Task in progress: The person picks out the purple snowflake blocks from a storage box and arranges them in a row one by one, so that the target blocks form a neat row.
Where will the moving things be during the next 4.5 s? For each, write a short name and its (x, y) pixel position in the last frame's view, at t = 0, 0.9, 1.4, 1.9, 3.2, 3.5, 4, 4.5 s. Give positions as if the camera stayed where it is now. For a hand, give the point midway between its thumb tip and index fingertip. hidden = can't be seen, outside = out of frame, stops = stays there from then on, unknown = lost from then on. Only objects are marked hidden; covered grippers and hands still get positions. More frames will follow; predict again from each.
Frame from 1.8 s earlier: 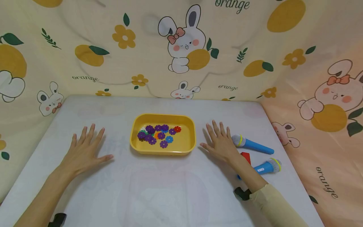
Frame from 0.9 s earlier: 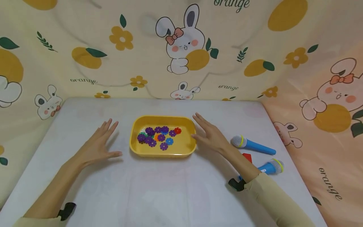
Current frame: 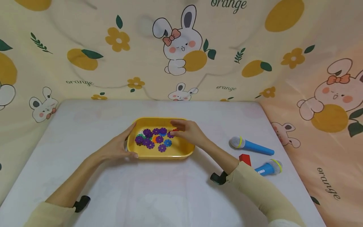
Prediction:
purple snowflake block: (163, 131) (163, 132) (163, 133) (162, 133) (176, 104) (174, 103) (169, 104) (168, 105)
right hand: (174, 127) (166, 130) (164, 133) (163, 135) (179, 103) (177, 102) (173, 103) (172, 104)

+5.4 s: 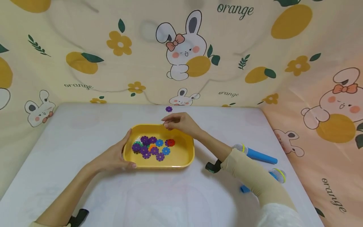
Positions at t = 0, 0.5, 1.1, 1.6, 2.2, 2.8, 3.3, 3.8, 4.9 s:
purple snowflake block: (154, 151) (154, 151) (155, 151) (155, 150) (153, 144) (166, 120) (176, 109) stops
right hand: (168, 123) (160, 141) (157, 149) (156, 151) (156, 142) (168, 118) (178, 109) stops

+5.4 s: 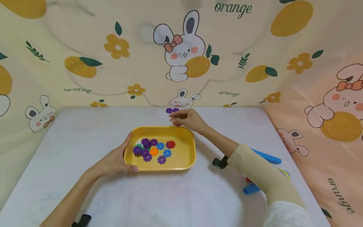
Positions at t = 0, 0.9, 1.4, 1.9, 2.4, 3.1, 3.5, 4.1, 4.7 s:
purple snowflake block: (162, 160) (162, 160) (161, 161) (161, 161) (158, 142) (173, 118) (179, 110) (184, 109) (183, 110)
right hand: (175, 119) (163, 155) (163, 162) (161, 163) (161, 143) (175, 119) (182, 110) (186, 109) (186, 109)

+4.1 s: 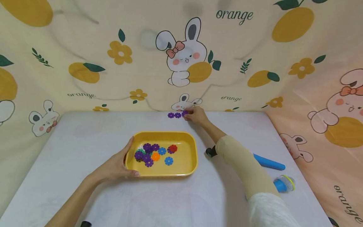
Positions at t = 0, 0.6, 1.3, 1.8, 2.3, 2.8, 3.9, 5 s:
purple snowflake block: (155, 147) (155, 147) (155, 147) (155, 147) (155, 146) (155, 150) (172, 121) (191, 114)
right hand: (188, 113) (187, 113) (171, 123) (158, 144) (158, 145) (156, 152) (174, 121) (195, 114)

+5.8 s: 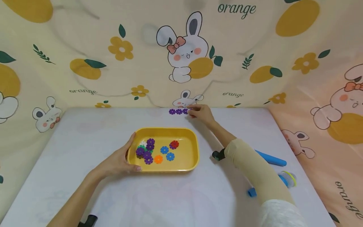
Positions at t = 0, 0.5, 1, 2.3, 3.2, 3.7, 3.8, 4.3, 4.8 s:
purple snowflake block: (140, 152) (140, 152) (140, 152) (140, 151) (154, 133) (179, 112) (183, 111) (197, 109) (200, 111)
right hand: (191, 110) (176, 116) (161, 132) (144, 150) (156, 131) (181, 113) (186, 111) (201, 108) (203, 111)

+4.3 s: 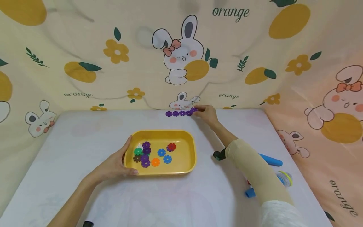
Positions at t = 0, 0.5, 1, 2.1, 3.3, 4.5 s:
purple snowflake block: (146, 145) (146, 145) (146, 145) (146, 145) (147, 148) (179, 116)
right hand: (198, 110) (200, 112) (194, 111) (155, 137) (147, 148) (183, 117)

